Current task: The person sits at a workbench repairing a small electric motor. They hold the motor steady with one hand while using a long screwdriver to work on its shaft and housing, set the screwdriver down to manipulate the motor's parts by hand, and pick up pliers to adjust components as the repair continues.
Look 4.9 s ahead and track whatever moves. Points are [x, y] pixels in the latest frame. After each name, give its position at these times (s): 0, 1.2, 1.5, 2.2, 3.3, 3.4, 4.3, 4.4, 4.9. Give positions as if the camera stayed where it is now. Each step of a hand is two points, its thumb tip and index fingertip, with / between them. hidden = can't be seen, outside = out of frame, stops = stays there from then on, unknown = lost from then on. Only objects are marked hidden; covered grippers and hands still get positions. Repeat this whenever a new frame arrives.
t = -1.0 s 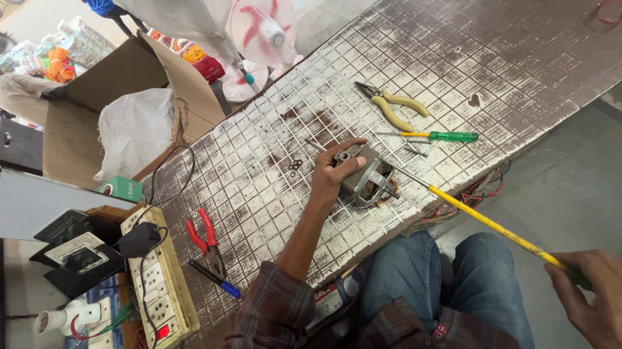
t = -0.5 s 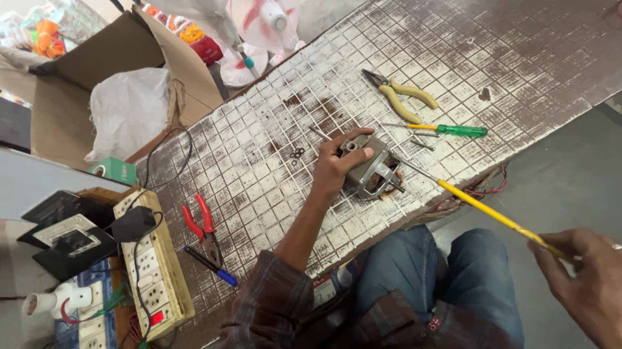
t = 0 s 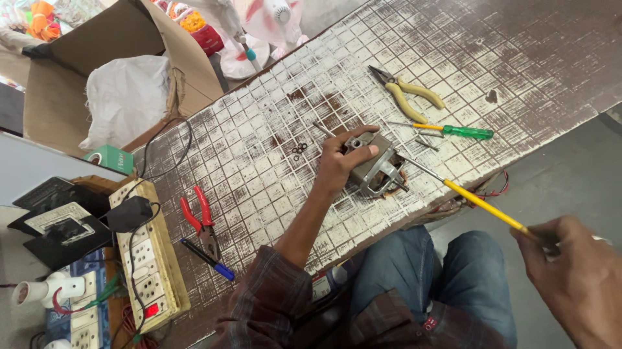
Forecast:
long yellow screwdriver with green handle: [505, 218] [490, 208] [485, 206] [537, 112] [495, 112] stops
left hand: [373, 151]/[377, 130] [374, 152]/[378, 130] [374, 152]/[379, 130] [382, 152]/[385, 131] stops
right hand: [514, 231]/[534, 228] [492, 219]/[497, 207] [485, 219]/[491, 205] [537, 130]/[540, 122] [405, 159]/[409, 152] [407, 158]/[410, 151] stops

